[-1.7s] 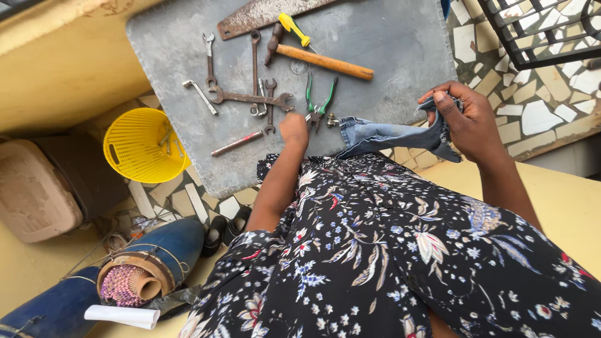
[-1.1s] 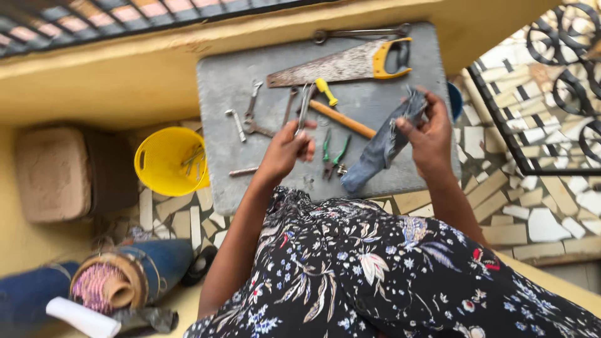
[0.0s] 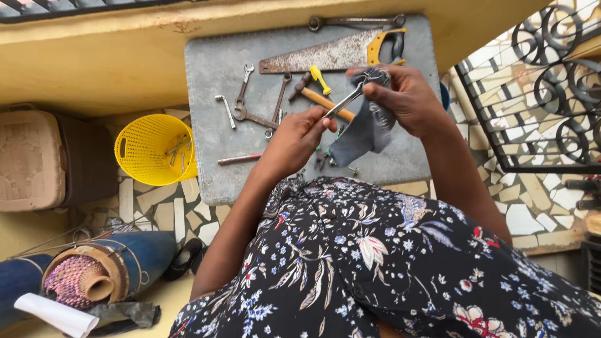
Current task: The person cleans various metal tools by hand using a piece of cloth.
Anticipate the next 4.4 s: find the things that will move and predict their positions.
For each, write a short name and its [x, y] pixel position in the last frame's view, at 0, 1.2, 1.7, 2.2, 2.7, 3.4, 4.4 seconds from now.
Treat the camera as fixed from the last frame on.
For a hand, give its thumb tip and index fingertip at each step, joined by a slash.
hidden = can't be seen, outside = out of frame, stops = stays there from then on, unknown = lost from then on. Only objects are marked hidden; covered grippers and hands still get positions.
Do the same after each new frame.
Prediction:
blue denim cloth: [366, 120] [340, 125] [338, 127] [390, 95] [380, 96] [369, 94] [330, 78]
shiny silver open-ended wrench: [344, 102] [330, 93] [332, 96] [335, 90] [341, 81] [320, 29] [372, 73]
left hand: [327, 121]/[331, 130] [319, 112]/[322, 128] [320, 110]/[326, 129] [317, 116]/[324, 134] [330, 113]/[346, 120] [312, 72]/[323, 83] [359, 104]/[353, 113]
right hand: [368, 87]/[360, 80] [334, 105]/[333, 93] [332, 109]/[332, 97] [402, 70]/[411, 52] [382, 103]/[389, 87] [378, 112]/[390, 83] [365, 87]/[354, 99]

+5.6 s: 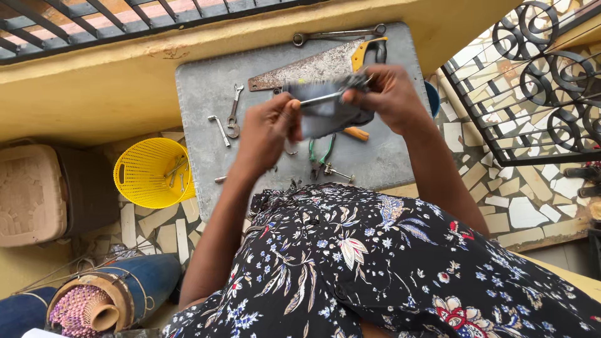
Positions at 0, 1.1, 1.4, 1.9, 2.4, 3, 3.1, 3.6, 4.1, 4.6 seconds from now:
blue denim cloth: [331, 106] [348, 95] [350, 126] [360, 97] [341, 120] [354, 93] [347, 85] [361, 104] [346, 123] [356, 93]
shiny silver open-ended wrench: [321, 100] [326, 92] [324, 106] [322, 92] [319, 109] [340, 99] [341, 94] [332, 97] [317, 99] [323, 110]
left hand: [299, 99]/[299, 122] [314, 115]/[311, 138] [308, 121]/[307, 133] [303, 110]/[300, 127] [299, 109]/[290, 132] [337, 116]/[325, 126] [340, 116]/[328, 125] [314, 116]/[311, 138] [301, 110]/[297, 142] [301, 119]/[284, 149]
right hand: [345, 96]/[347, 92] [368, 56]/[356, 64] [349, 109]/[347, 110] [392, 60]/[377, 77] [354, 103]/[345, 103] [365, 67]/[358, 74] [364, 61]/[358, 66] [363, 86]/[359, 86] [356, 90]/[359, 80] [357, 86]/[361, 72]

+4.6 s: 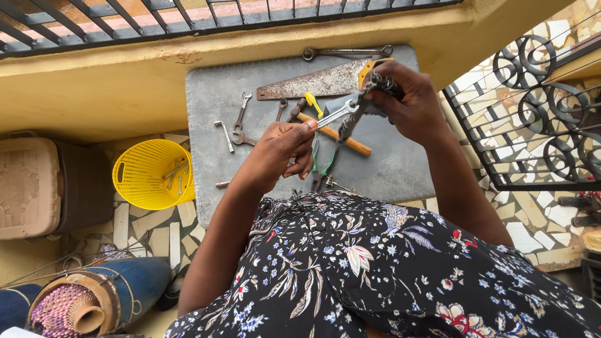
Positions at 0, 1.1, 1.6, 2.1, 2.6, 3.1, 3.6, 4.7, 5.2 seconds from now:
blue denim cloth: [364, 101] [385, 87] [362, 126] [358, 135] [352, 141] [358, 134] [358, 146] [370, 125] [356, 116]
shiny silver open-ended wrench: [332, 115] [327, 117] [336, 120] [335, 124] [339, 125] [341, 122] [342, 130] [325, 120] [346, 127]
left hand: [311, 123]/[292, 151] [305, 127]/[291, 157] [316, 124]/[297, 156] [311, 123]/[295, 156] [329, 134]/[310, 153] [323, 124]/[308, 152] [328, 136]/[321, 156] [307, 121]/[294, 151] [331, 127]/[312, 157]
right hand: [366, 95]/[370, 81] [401, 56]/[411, 47] [366, 104]/[366, 94] [361, 125]/[364, 107] [354, 126]/[358, 113] [362, 121]/[365, 109] [357, 130]/[361, 122] [369, 115]/[375, 96] [374, 124]/[381, 115]

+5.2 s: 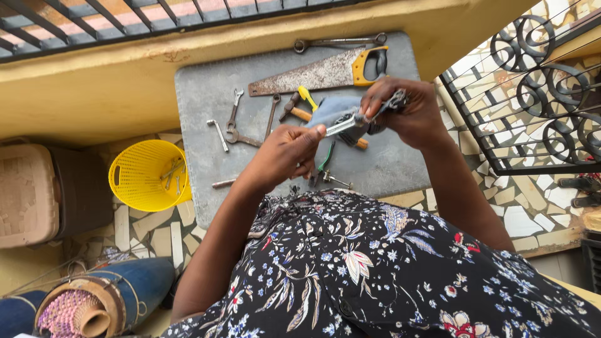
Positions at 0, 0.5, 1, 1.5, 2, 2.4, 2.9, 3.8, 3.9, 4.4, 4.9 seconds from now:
blue denim cloth: [347, 115] [387, 100] [370, 95] [324, 117] [351, 116] [335, 122] [372, 94] [345, 122] [347, 117] [365, 118] [331, 127]
shiny silver open-ended wrench: [338, 127] [320, 98] [335, 80] [335, 121] [336, 121] [330, 128] [335, 113] [354, 116] [355, 116] [362, 105] [359, 116]
left hand: [322, 128]/[305, 159] [307, 113]/[307, 143] [333, 112]/[334, 130] [338, 126]/[331, 137] [340, 139]/[327, 152] [332, 144]/[317, 160] [322, 135]/[324, 153] [356, 135]/[351, 158] [359, 130]/[351, 154] [347, 132]/[341, 161] [356, 131]/[346, 145]
right hand: [367, 122]/[374, 113] [415, 70]/[430, 57] [420, 74]/[397, 64] [349, 114]/[340, 112] [354, 94]/[340, 89] [340, 101]/[333, 101] [395, 73]/[381, 75] [356, 102]/[342, 121] [363, 96]/[349, 110] [387, 80]/[369, 86] [365, 92]/[348, 104]

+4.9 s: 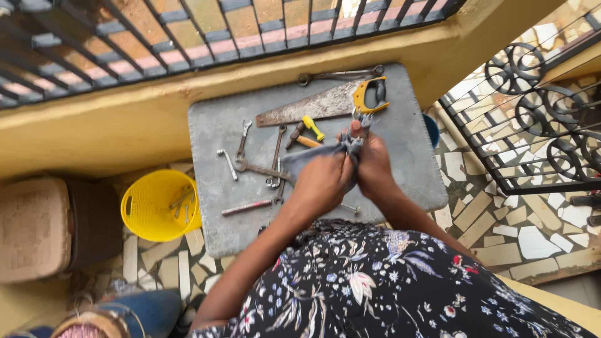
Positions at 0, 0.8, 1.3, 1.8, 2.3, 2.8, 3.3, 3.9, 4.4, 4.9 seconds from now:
blue denim cloth: [329, 153] [347, 134] [351, 131] [322, 131] [327, 136] [338, 148] [352, 156] [331, 125] [334, 155] [328, 157]
shiny silver open-ended wrench: [355, 143] [327, 159] [318, 135] [322, 145] [320, 134] [322, 144] [304, 119] [333, 130] [336, 115] [302, 130]
left hand: [353, 157]/[344, 170] [319, 165]/[323, 179] [308, 150]/[309, 174] [326, 148]/[322, 174] [323, 137]/[322, 160] [323, 148]/[319, 170] [300, 136]/[304, 162] [333, 140]/[335, 161] [317, 159]/[290, 171] [314, 110]/[314, 135]
right hand: [360, 120]/[345, 131] [373, 101]/[342, 110] [390, 92]/[349, 89] [340, 109]/[310, 107] [335, 109]/[317, 120] [327, 111]/[332, 136] [367, 101]/[350, 118] [352, 96]/[326, 111] [332, 134]/[324, 143] [315, 154]/[319, 158]

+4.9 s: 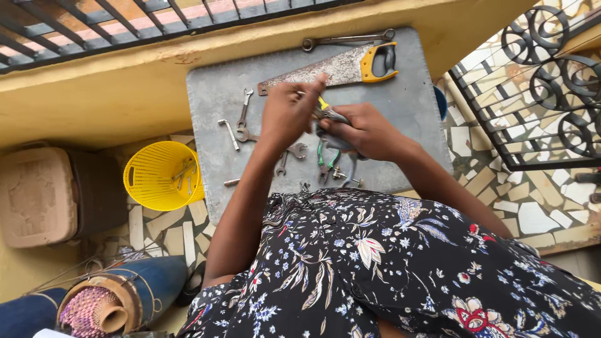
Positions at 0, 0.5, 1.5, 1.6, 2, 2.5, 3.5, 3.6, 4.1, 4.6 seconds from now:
blue denim cloth: [336, 130] [365, 152] [377, 109] [376, 111] [371, 102] [348, 144] [368, 135] [370, 132] [321, 115] [312, 152]
shiny silver open-ended wrench: [311, 100] [212, 91] [331, 118] [335, 129] [335, 124] [329, 136] [339, 123] [340, 124] [286, 152] [247, 172]
left hand: [324, 78]/[322, 106] [161, 77]/[187, 106] [332, 130]/[326, 135] [333, 128]/[327, 136] [329, 124]/[324, 134] [326, 134]/[327, 135] [333, 130]/[329, 124] [335, 132]/[330, 125] [311, 128]/[310, 130] [247, 177]/[254, 170]
right hand: [323, 125]/[327, 130] [374, 100]/[359, 115] [370, 103]/[373, 76] [368, 103]/[362, 89] [363, 110]/[360, 95] [349, 140]/[340, 129] [356, 122]/[362, 100] [357, 125]/[362, 103] [306, 117]/[309, 109] [334, 107]/[337, 122]

